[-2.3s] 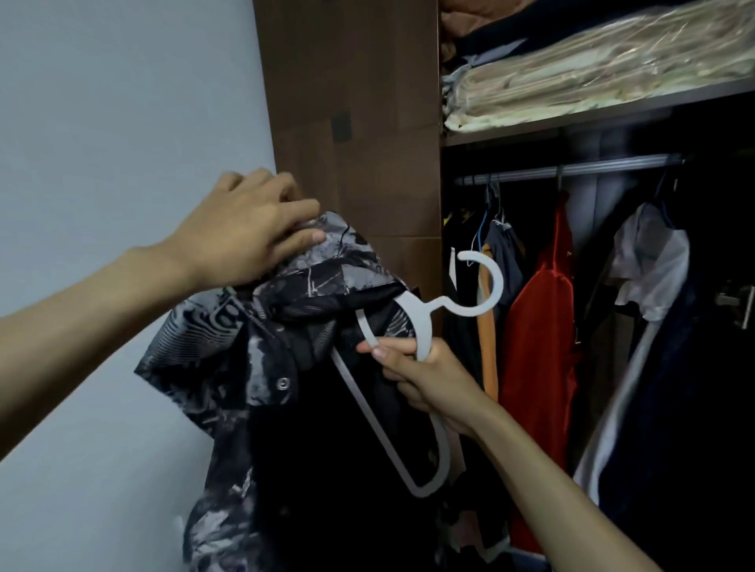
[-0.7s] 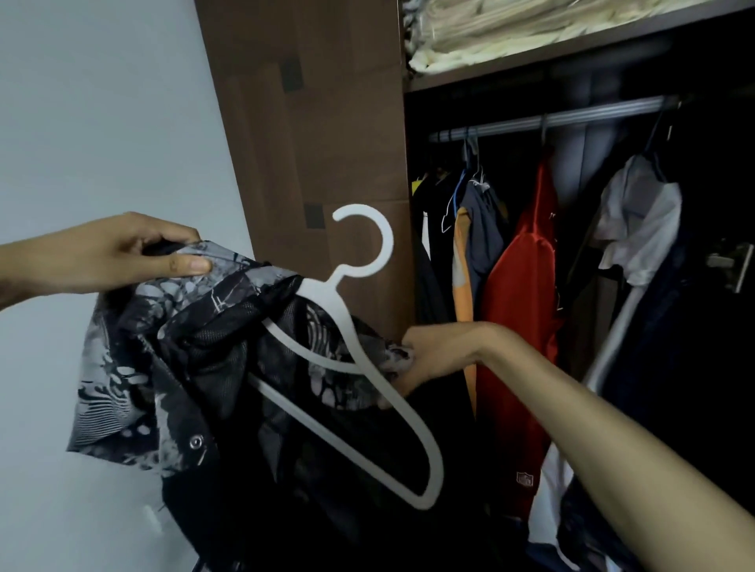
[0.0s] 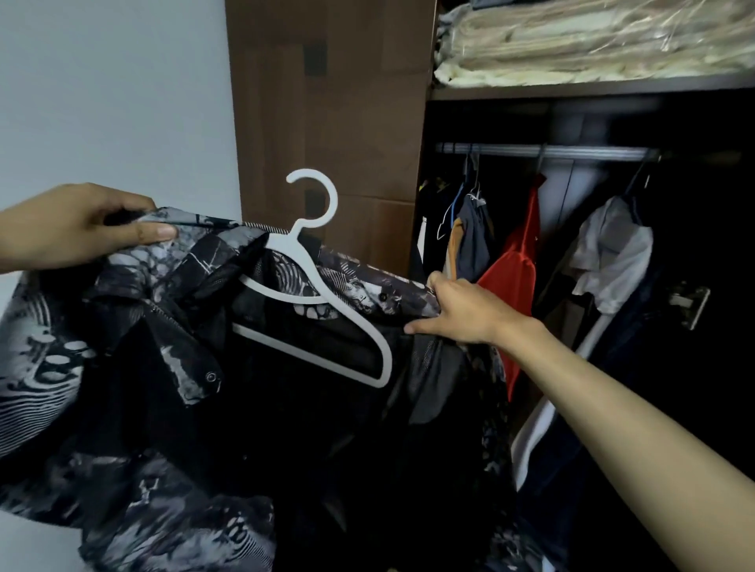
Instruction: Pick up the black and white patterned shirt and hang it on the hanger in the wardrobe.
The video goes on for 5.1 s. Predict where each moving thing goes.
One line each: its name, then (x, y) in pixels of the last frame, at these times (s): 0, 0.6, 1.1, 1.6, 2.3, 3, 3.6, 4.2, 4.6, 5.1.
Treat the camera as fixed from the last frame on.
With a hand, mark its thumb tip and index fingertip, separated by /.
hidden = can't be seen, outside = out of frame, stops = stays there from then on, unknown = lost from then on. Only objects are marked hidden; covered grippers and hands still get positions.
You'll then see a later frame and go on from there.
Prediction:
black and white patterned shirt: (260, 401) (298, 406) (342, 412) (335, 416) (313, 427) (320, 434) (329, 426) (328, 432) (322, 437) (319, 440)
white plastic hanger: (289, 277) (337, 278) (349, 268) (377, 255) (361, 253) (384, 257) (391, 254) (384, 264) (385, 267) (382, 276)
left hand: (163, 230)/(152, 235) (241, 266)/(201, 286) (272, 269)/(229, 297) (300, 247)/(263, 275) (282, 244)/(251, 278) (307, 253)/(277, 285) (318, 253)/(284, 284) (311, 257)/(288, 287) (316, 262)/(292, 290) (311, 268)/(287, 297)
right hand: (403, 326)/(437, 300) (365, 286)/(418, 297) (376, 383)/(386, 354) (382, 373)/(343, 343) (350, 391)/(361, 371) (307, 357)/(308, 345) (304, 353)/(330, 334) (301, 368)/(321, 354) (285, 365)/(308, 359) (300, 364)/(327, 354)

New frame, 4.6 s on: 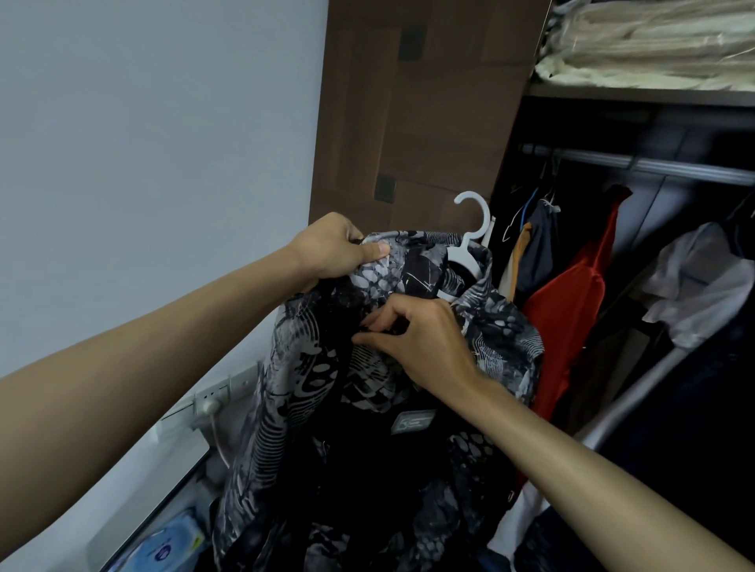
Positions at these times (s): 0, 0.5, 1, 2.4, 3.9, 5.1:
black and white patterned shirt: (377, 413) (376, 415) (378, 421) (375, 446) (392, 423) (412, 446)
white plastic hanger: (460, 259) (456, 268) (484, 266) (482, 316) (480, 312) (465, 310)
left hand: (392, 245)/(365, 268) (387, 250)/(360, 274) (416, 294)/(373, 287) (401, 288)/(359, 306) (368, 268)/(338, 294) (428, 255)/(448, 250)
right hand: (353, 338)/(376, 336) (368, 339)/(396, 335) (460, 313)/(476, 314) (404, 364)/(434, 361) (498, 263)/(512, 272) (489, 257)/(486, 262)

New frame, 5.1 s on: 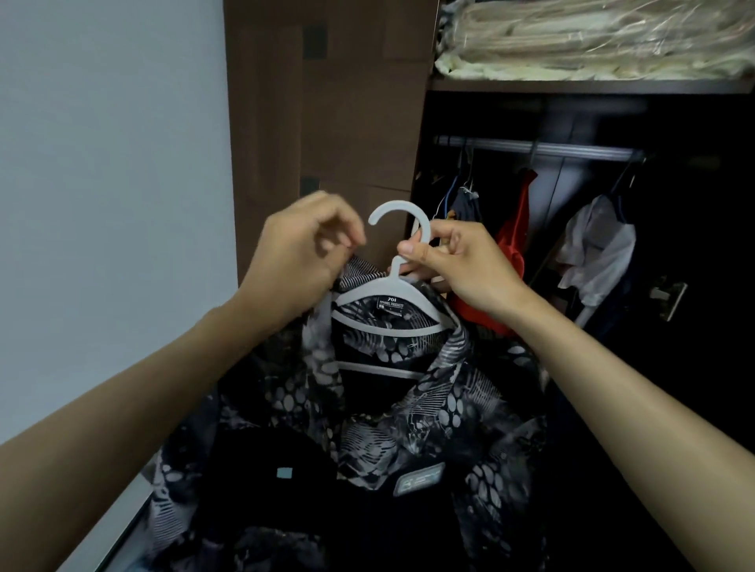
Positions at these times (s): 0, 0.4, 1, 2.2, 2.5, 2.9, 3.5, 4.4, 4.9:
black and white patterned shirt: (354, 442) (353, 441) (391, 443) (403, 442) (426, 393) (479, 359) (500, 309) (519, 265) (527, 279)
white plastic hanger: (392, 301) (402, 293) (417, 276) (448, 248) (492, 267) (567, 300) (563, 230) (558, 165) (555, 175)
red garment: (512, 242) (512, 242) (512, 242) (512, 242) (512, 242) (512, 242) (530, 249) (474, 193) (484, 201)
left hand: (347, 252)/(363, 245) (337, 273)/(352, 273) (358, 286)/(360, 256) (343, 264)/(355, 260) (402, 253)/(411, 256) (499, 260)/(512, 259) (532, 222)/(507, 216) (494, 210)/(484, 205) (504, 214)/(490, 211)
right hand: (406, 247)/(406, 252) (420, 235)/(418, 242) (429, 206)/(424, 219) (466, 171)/(460, 187) (512, 290)/(493, 300) (573, 327)/(530, 330) unknown

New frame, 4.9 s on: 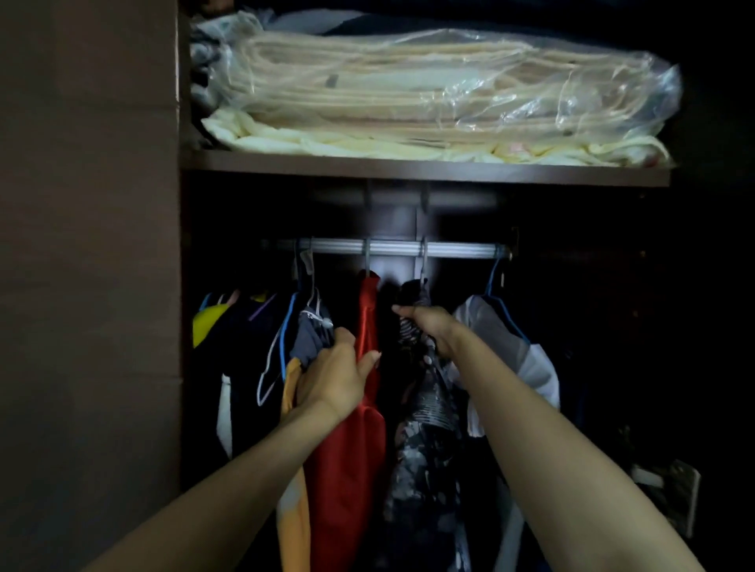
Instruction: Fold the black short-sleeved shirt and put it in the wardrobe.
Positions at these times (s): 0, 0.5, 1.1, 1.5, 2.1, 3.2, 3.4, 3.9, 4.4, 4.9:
left hand: (373, 346)/(351, 341) outside unknown
right hand: (394, 310)/(397, 321) outside unknown

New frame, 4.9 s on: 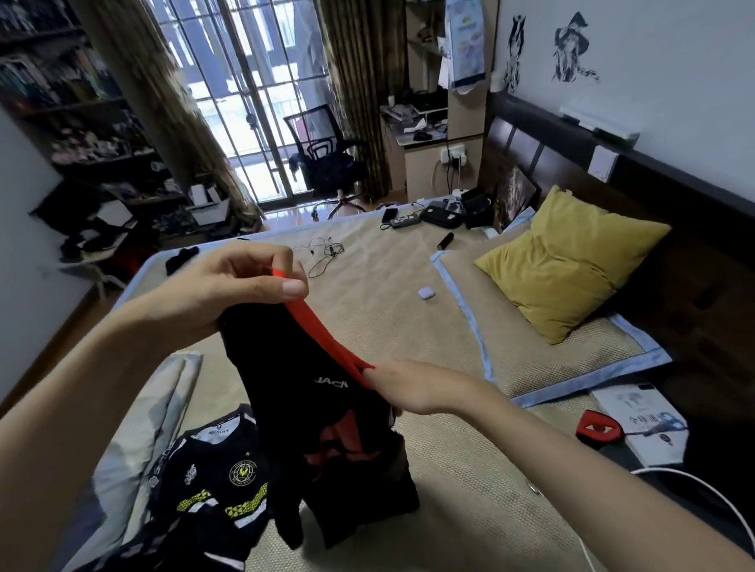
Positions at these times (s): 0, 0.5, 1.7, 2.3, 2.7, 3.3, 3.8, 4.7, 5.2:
black T-shirt with red collar: (330, 419) (364, 385) (389, 379) (429, 491) outside (444, 561) (418, 536) (401, 472) (402, 474)
left hand: (304, 294)/(263, 303) (273, 282)/(248, 290) (290, 253)/(288, 259) (327, 421)/(325, 431) outside (370, 453)/(360, 456) (360, 458)/(359, 471) (343, 391)/(340, 403) (332, 417)/(332, 418)
right hand: (359, 372)/(378, 402) (437, 264)/(436, 273) (441, 261)/(449, 270) (485, 371)/(486, 383) outside (463, 432)/(465, 443) (417, 444)/(419, 449) (397, 372)/(412, 380) (460, 402)/(471, 408)

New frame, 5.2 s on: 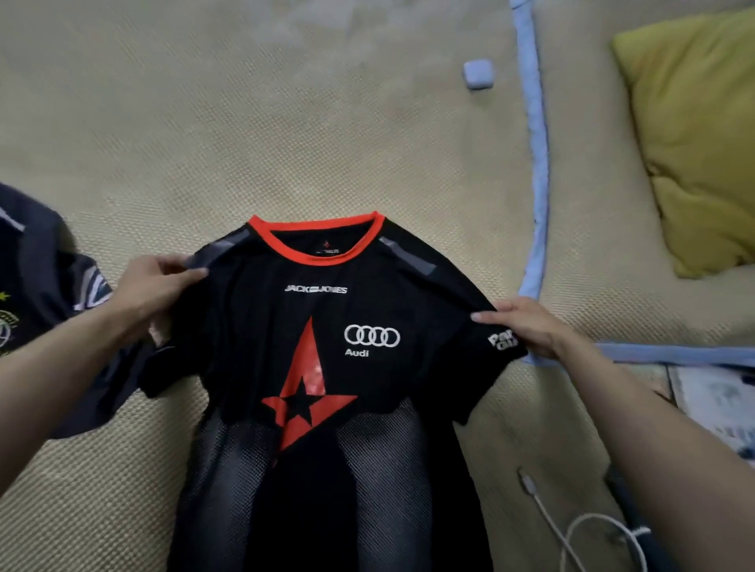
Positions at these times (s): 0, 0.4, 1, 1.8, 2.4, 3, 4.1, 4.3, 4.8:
black T-shirt with red collar: (324, 395) (334, 411) (330, 439) (334, 463) (317, 456) (292, 451) (253, 451) (265, 450) (282, 442)
left hand: (208, 276)/(208, 277) (396, 382)/(398, 335) (418, 457)/(415, 408) (155, 545)/(147, 557) (156, 333)/(152, 337) (54, 343)/(49, 304) (62, 347)/(71, 346) outside (17, 350)/outside
right hand: (470, 325)/(480, 332) (502, 348)/(520, 338) (485, 347)/(499, 330) (492, 460)/(490, 484) (442, 506)/(468, 458) (161, 331)/(162, 298) (75, 310)/(75, 306) (154, 312)/(148, 284) (163, 258)/(174, 255)

